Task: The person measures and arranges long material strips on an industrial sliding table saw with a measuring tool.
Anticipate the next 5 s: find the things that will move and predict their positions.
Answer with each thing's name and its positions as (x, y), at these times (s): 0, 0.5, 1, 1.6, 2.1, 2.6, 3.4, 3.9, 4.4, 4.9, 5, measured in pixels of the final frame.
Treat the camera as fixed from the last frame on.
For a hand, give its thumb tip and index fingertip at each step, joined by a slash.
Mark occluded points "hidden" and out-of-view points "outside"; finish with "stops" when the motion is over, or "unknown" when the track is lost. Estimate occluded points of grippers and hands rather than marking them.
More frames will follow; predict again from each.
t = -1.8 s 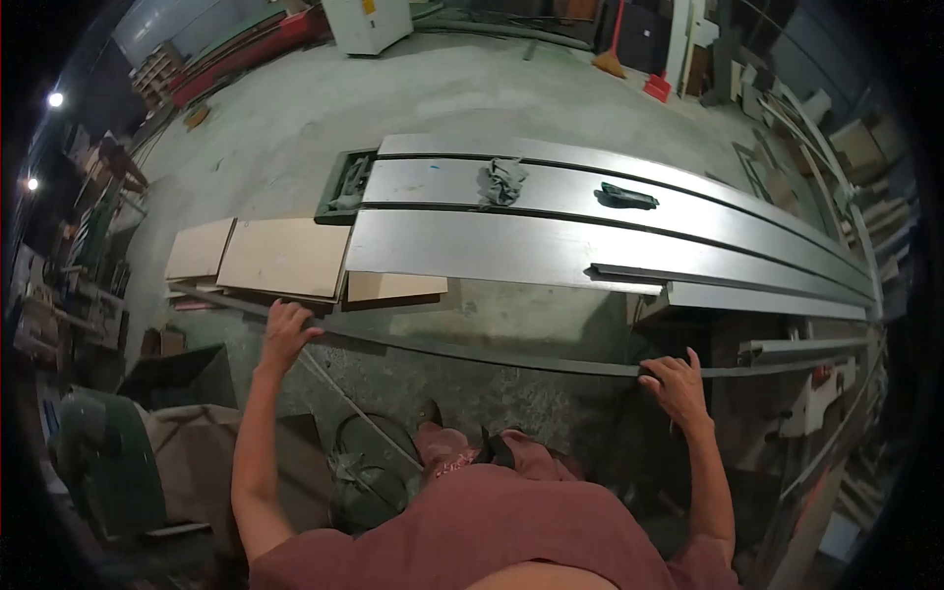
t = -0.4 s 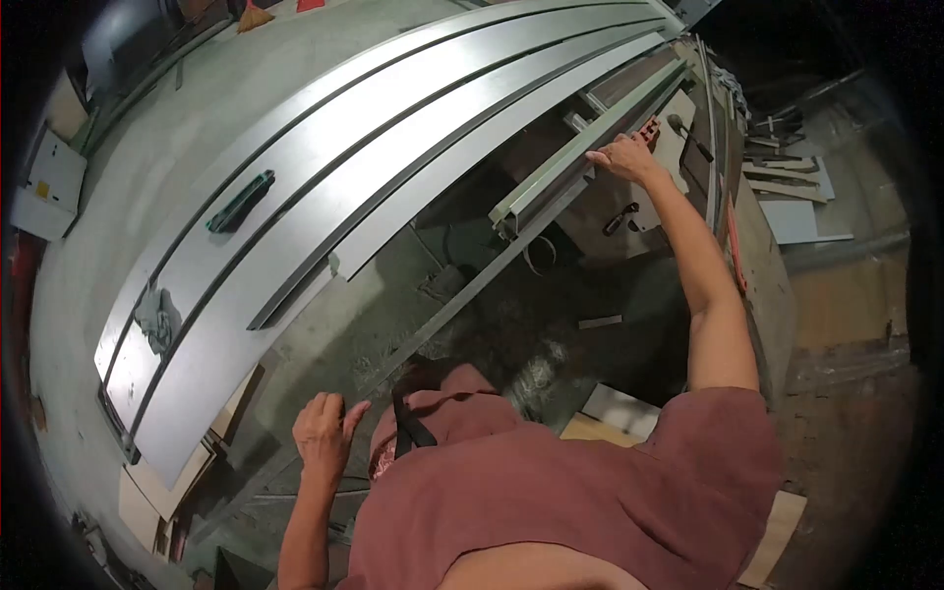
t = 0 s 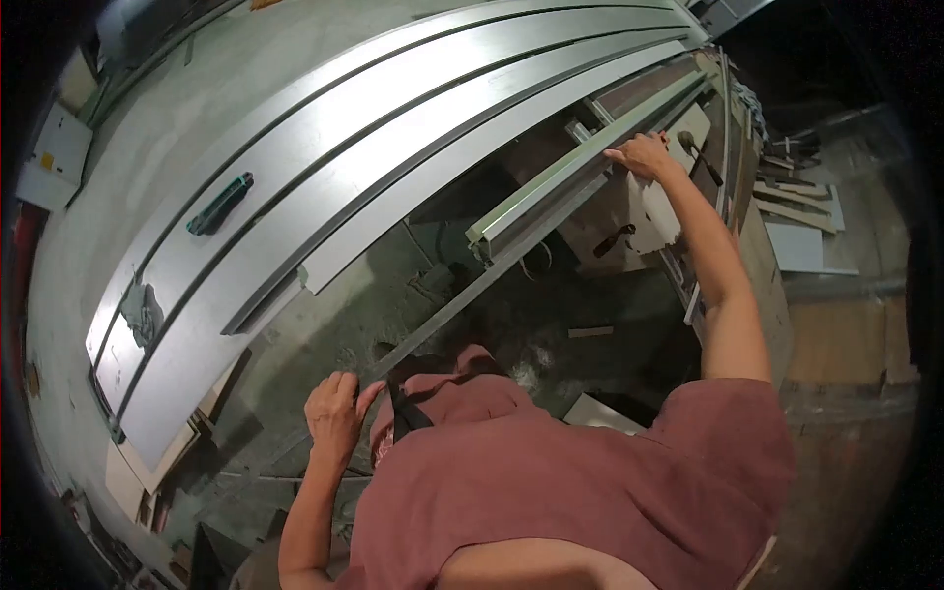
long dark gray strip: (479, 285) (539, 236) (559, 217) (483, 236) (479, 238) (547, 224) (603, 167) (624, 145) (653, 128) (665, 119) (670, 112)
left hand: (380, 388)/(351, 393) (482, 323)/(456, 331) (510, 300)/(482, 308) (512, 296)/(469, 292) (278, 465)/(266, 479) (253, 507)/(246, 497) (344, 388)/(334, 382) (469, 310)/(447, 305) (495, 302)/(469, 293) (557, 264)/(527, 253) (568, 251)/(539, 242)
right hand: (605, 154)/(625, 159) (638, 127)/(654, 134) (612, 154)/(608, 146) (568, 231)/(556, 215) (575, 215)/(566, 199) (591, 205)/(584, 188) (633, 145)/(637, 143) (661, 117)/(662, 116) (668, 118)/(668, 114) (677, 108)/(679, 107) (680, 106)/(681, 105)

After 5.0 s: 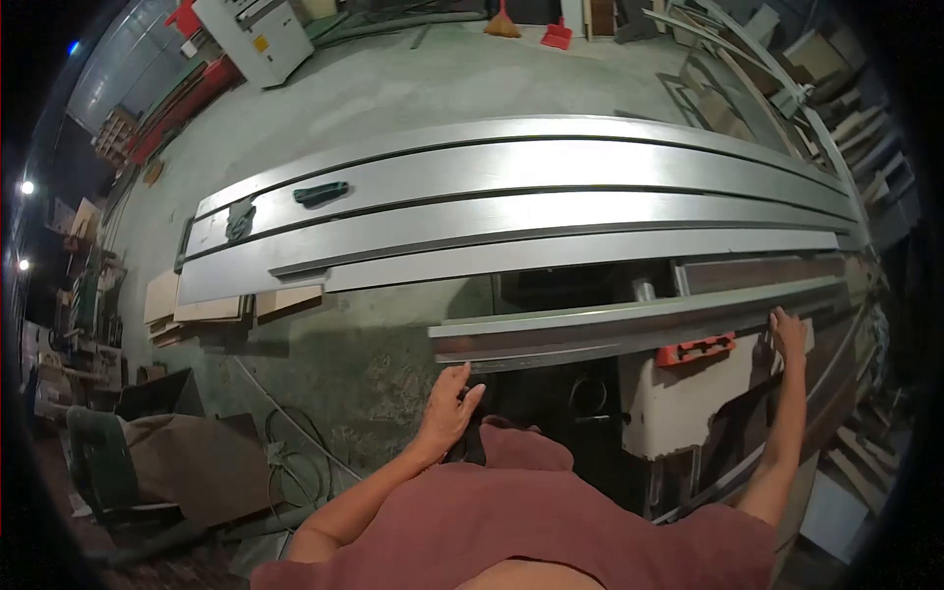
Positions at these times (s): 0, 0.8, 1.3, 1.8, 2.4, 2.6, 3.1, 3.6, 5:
long dark gray strip: (761, 319) (783, 314) (788, 316) (827, 314) (811, 415) (800, 420) stops
long dark gray strip: (590, 229) (590, 229) (590, 229) (590, 229) (590, 229) (590, 229) (575, 227) (574, 228) (393, 263)
left hand: (481, 389)/(470, 365) (629, 351)/(613, 340) (713, 319)/(677, 343) (774, 318)/(747, 337) (587, 164)/(558, 174) (445, 203)/(415, 175) (404, 264)/(396, 251) (315, 273)/(314, 253) (194, 346)/(192, 323)
right hand: (775, 316)/(779, 315) (795, 304)/(806, 299) (751, 336)/(754, 317) (772, 332)/(772, 319) (754, 495)/(753, 489) (672, 541)/(677, 531) (555, 571)/(551, 544) (486, 574)/(496, 558) (289, 317)/(290, 301)

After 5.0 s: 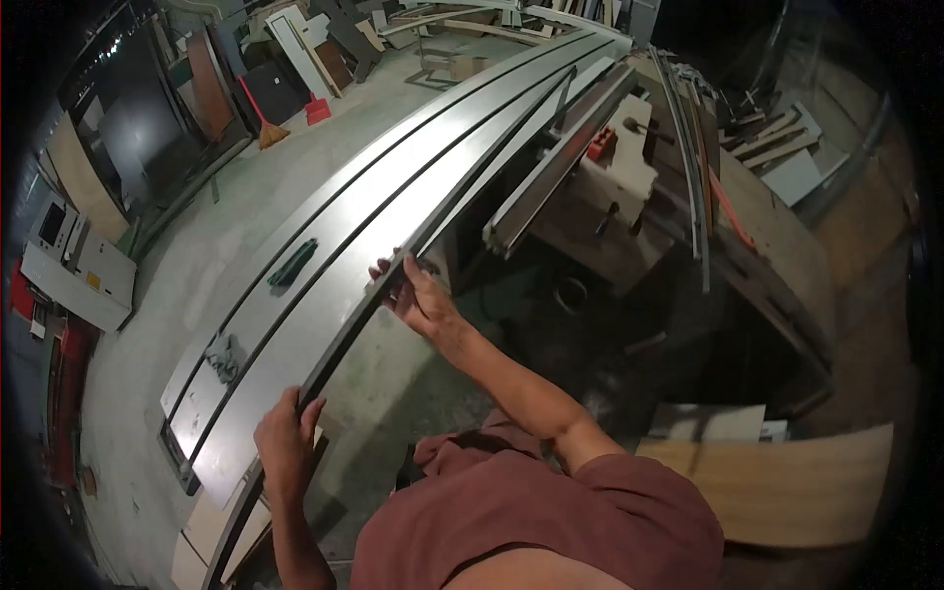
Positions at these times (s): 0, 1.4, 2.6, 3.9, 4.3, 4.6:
long dark gray strip: (398, 263) (418, 386) (422, 391) (426, 399) (434, 399) (434, 401)
left hand: (318, 410)/(295, 388) (260, 583)/(252, 587) (260, 582)/(258, 588) outside outside outside
right hand: (414, 252)/(397, 255) (358, 438)/(362, 442) (382, 420)/(377, 431) (395, 430)/(374, 432) (393, 431)/(391, 436) (409, 409)/(402, 418)

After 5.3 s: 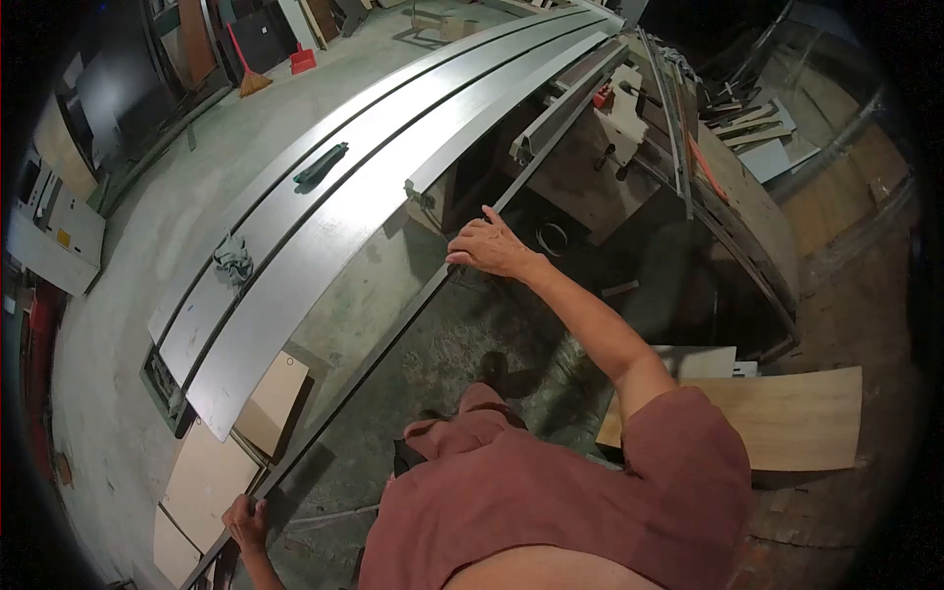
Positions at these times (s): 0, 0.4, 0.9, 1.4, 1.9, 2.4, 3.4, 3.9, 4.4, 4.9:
long dark gray strip: (440, 277) (469, 216) (517, 158) (545, 132) (566, 104) (579, 90) (592, 89) (593, 88) (592, 92) (597, 84)
left hand: (265, 498)/(249, 510) (258, 428)/(240, 441) (298, 341)/(277, 354) unknown
right hand: (451, 261)/(454, 246) (477, 212)/(483, 204) (526, 147)/(526, 148) (556, 113)/(559, 117) (570, 95)/(576, 104) (584, 82)/(587, 88) (602, 69)/(601, 74) (605, 65)/(605, 69) (610, 62)/(611, 65) (593, 95)/(588, 91)

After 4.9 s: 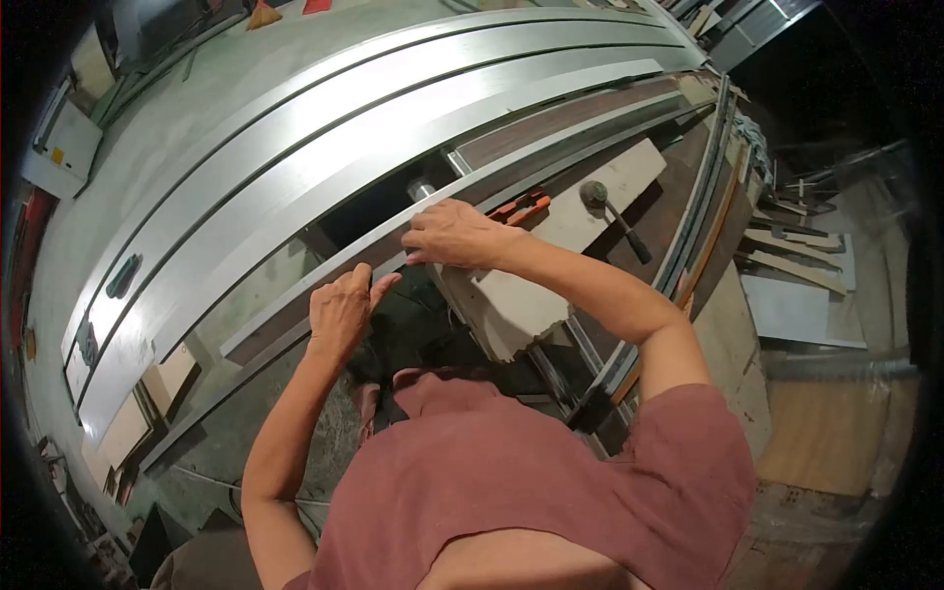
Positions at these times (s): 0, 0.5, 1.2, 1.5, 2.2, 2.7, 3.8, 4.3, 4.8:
long dark gray strip: (454, 224) (366, 277) (375, 278) (428, 240) (515, 186) (568, 172) (661, 153) (693, 138) (754, 208)
left hand: (393, 278)/(359, 289) (156, 414)/(134, 402) (153, 455)/(156, 453) (172, 450)/(177, 450) (232, 399)/(240, 400) (313, 324)/(317, 330) (486, 214)/(463, 220) (546, 182)/(523, 183) (607, 263)/(589, 258)
right hand: (415, 262)/(416, 243) (440, 246)/(439, 231) (437, 246)/(436, 226) (469, 211)/(486, 203) (569, 142)/(586, 149) (583, 152)/(587, 137) (576, 194)/(571, 171) (584, 168)/(573, 161) (660, 294)/(651, 283)

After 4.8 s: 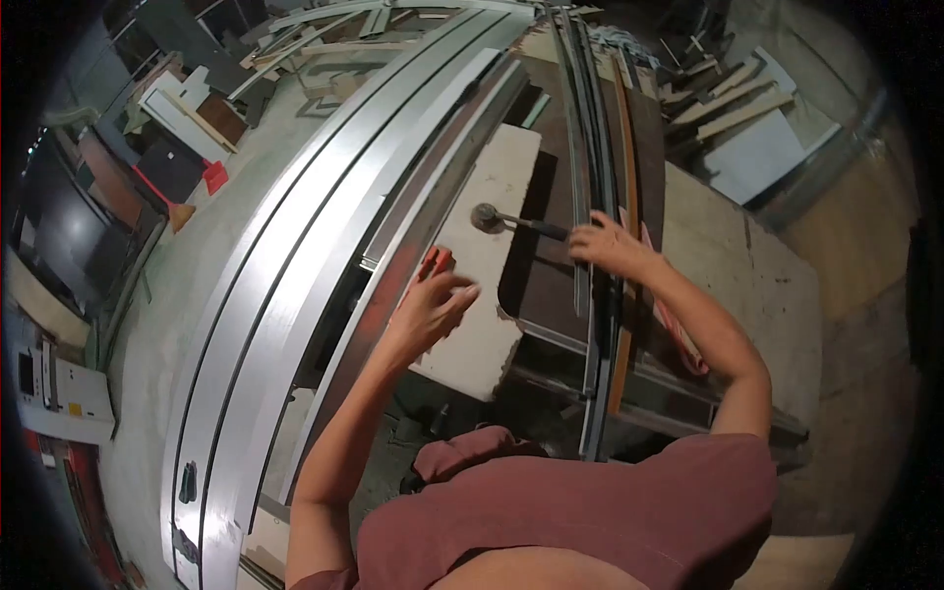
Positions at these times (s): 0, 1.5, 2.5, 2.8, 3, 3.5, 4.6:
long dark gray strip: (581, 125) outside stops
long brown wood-grain strip: (631, 184) (588, 218) (437, 324) (168, 460) outside outside (258, 565)
left hand: (476, 288)/(472, 289) outside (197, 587)/(164, 543) unknown
right hand: (591, 256)/(575, 253) (509, 392)/(499, 382) outside outside outside outside (281, 535)/(265, 539)

